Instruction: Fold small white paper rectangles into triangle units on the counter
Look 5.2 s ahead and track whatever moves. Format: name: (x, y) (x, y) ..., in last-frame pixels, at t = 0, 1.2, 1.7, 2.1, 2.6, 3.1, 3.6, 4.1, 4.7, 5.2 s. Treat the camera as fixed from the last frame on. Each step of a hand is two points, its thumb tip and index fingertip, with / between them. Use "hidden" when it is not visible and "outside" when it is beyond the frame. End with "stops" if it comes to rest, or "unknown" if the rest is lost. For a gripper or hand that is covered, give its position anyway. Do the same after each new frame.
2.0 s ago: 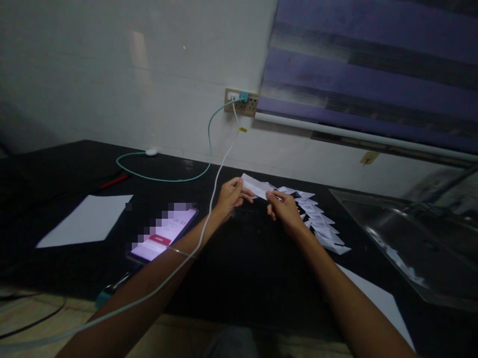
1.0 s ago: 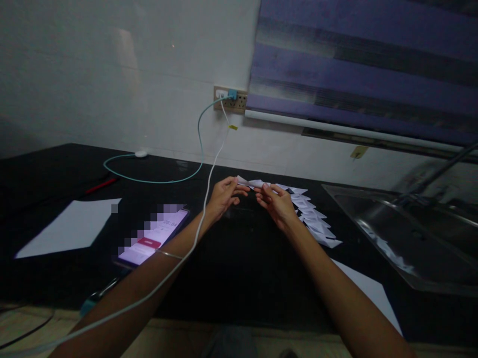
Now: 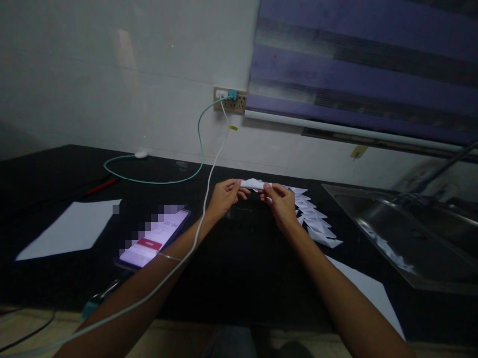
folded white paper: (252, 185) (245, 185) (240, 191) (239, 196) (243, 197) (246, 206) (249, 213) (248, 213) (248, 210) (249, 206)
left hand: (244, 180)/(246, 184) (250, 183)/(246, 193) (235, 173)/(236, 195) (236, 175)/(236, 195) (247, 186)/(242, 202) (253, 196)/(244, 212) (258, 203)/(245, 218) (257, 203)/(244, 219) (256, 202)/(246, 217) (250, 192)/(252, 204)
right hand: (264, 184)/(263, 187) (252, 192)/(256, 190) (240, 203)/(244, 202) (233, 209)/(241, 213) (236, 209)/(239, 207) (252, 192)/(250, 195) (249, 196)/(248, 199) (250, 196)/(248, 198) (253, 194)/(254, 195) (255, 192)/(256, 196)

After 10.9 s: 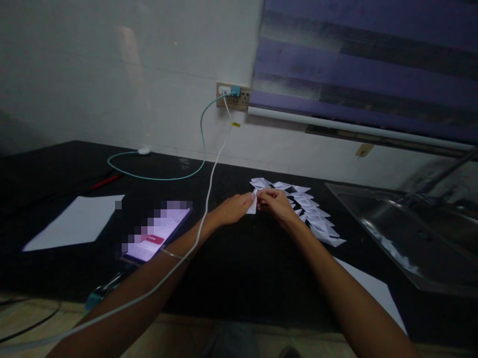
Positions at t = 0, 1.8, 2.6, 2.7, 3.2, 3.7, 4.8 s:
folded white paper: (252, 205) (253, 207) (253, 212) (254, 212) (264, 197) (252, 183) (253, 194)
left hand: (256, 198)/(255, 207) (256, 195)/(258, 203) (251, 192)/(249, 201) (251, 192)/(249, 201) (260, 204)/(251, 211) (253, 184)/(248, 197) (252, 187)/(256, 208)
right hand: (256, 195)/(256, 198) (255, 193)/(252, 195) (249, 197)/(248, 201) (249, 197)/(248, 201) (267, 186)/(265, 187) (253, 189)/(259, 176) (250, 204)/(251, 183)

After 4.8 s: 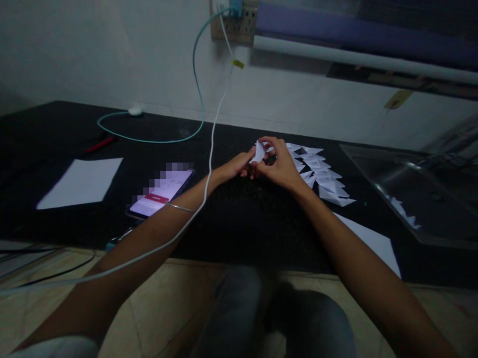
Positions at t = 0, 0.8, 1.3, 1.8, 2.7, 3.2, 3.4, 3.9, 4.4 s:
folded white paper: (259, 153) (260, 144) (262, 141) (260, 136) (257, 134) (255, 135) (255, 138) stops
left hand: (258, 145)/(262, 170) (264, 148)/(261, 167) (268, 156)/(259, 169) (266, 152)/(256, 164) (262, 150)/(257, 161) (259, 144)/(255, 149) (258, 145)/(254, 147) (256, 144)/(247, 123) (256, 141)/(249, 121)
right hand: (256, 165)/(257, 141) (262, 158)/(265, 149) (267, 155)/(270, 151) (266, 145)/(269, 147) (257, 152)/(258, 154) (260, 157)/(262, 157) (260, 158)/(262, 158) stops

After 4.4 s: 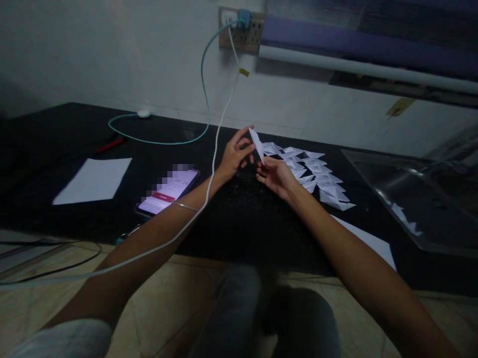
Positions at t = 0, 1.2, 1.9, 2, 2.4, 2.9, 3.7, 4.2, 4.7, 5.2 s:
folded white paper: (257, 144) (262, 155) (262, 159) (261, 161) (260, 162) (260, 156) (261, 151) (260, 151) (264, 154) (263, 156)
left hand: (259, 145)/(253, 126) (260, 156)/(259, 154) (262, 148)/(269, 165) (262, 150)/(270, 161) (265, 156)/(268, 168) (269, 161)/(267, 169) (261, 151)/(261, 141) (259, 154)/(260, 147) (262, 151)/(261, 156) (262, 154)/(263, 151)
right hand: (260, 164)/(263, 162) (263, 159)/(269, 161) (268, 158)/(263, 158) (270, 157)/(265, 155) (264, 156)/(265, 157) (268, 153)/(270, 151) (268, 153)/(269, 146) (267, 153)/(266, 149) (271, 149)/(269, 152) (268, 153)/(271, 148)

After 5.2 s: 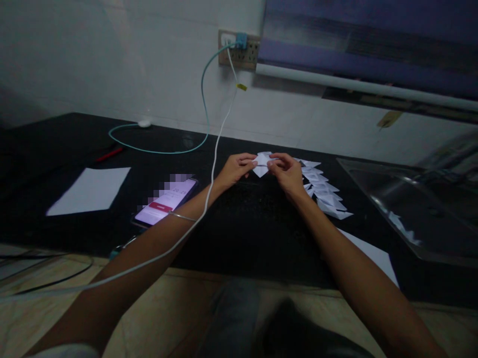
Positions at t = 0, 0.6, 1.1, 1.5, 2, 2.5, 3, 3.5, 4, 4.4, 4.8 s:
left hand: (260, 164)/(261, 160) (264, 167)/(262, 166) (267, 169)/(261, 174) (265, 168)/(260, 176) (258, 156)/(262, 159) (260, 165)/(261, 157) (257, 161)/(259, 159) (262, 158)/(265, 172) (265, 158)/(262, 176) (264, 161)/(259, 170) (267, 166)/(258, 177)
right hand: (265, 162)/(269, 158) (262, 163)/(263, 166) (263, 163)/(263, 169) (264, 162)/(263, 166) (265, 159)/(260, 161) (267, 161)/(268, 155) (266, 163)/(266, 157) (267, 166)/(263, 162) (264, 162)/(263, 155) (265, 163)/(266, 160) (264, 166)/(266, 161)

